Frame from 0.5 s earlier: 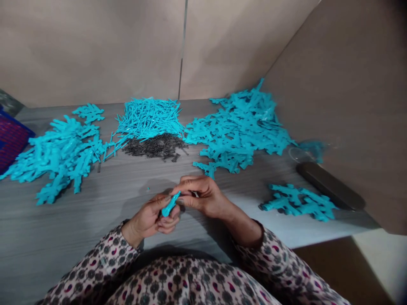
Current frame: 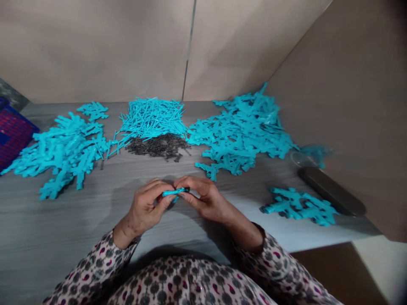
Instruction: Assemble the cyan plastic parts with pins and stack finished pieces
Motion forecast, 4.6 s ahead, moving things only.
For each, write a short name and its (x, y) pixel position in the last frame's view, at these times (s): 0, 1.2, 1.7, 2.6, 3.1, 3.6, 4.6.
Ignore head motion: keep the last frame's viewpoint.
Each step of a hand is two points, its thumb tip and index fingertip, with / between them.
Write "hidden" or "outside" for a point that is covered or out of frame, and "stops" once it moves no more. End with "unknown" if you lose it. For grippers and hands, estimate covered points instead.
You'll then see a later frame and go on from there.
cyan plastic toy gun assembly: (174, 193) (173, 197) (174, 201) (173, 199) (174, 182) (173, 192) (172, 194)
left hand: (174, 196)/(177, 194) (170, 196)/(176, 198) (174, 196)/(175, 201) (171, 190)/(169, 197) (178, 190)/(177, 200) (173, 196)/(167, 204) (170, 194)/(172, 196)
right hand: (179, 195)/(176, 194) (178, 198)/(176, 201) (177, 201)/(181, 207) (173, 193)/(181, 203) (181, 182)/(179, 190) (178, 191)/(173, 192) (177, 198)/(171, 197)

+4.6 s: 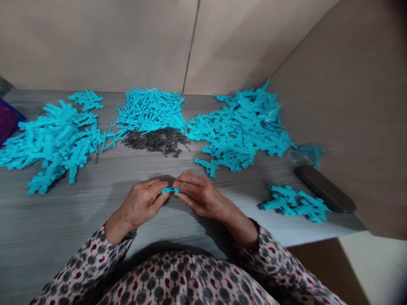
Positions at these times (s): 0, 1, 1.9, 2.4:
left hand: (169, 191)/(170, 192) (169, 194)/(172, 197) (176, 186)/(166, 203) (169, 192)/(171, 195)
right hand: (177, 195)/(170, 193) (177, 197)/(176, 197) (176, 193)/(188, 202) (179, 193)/(176, 191)

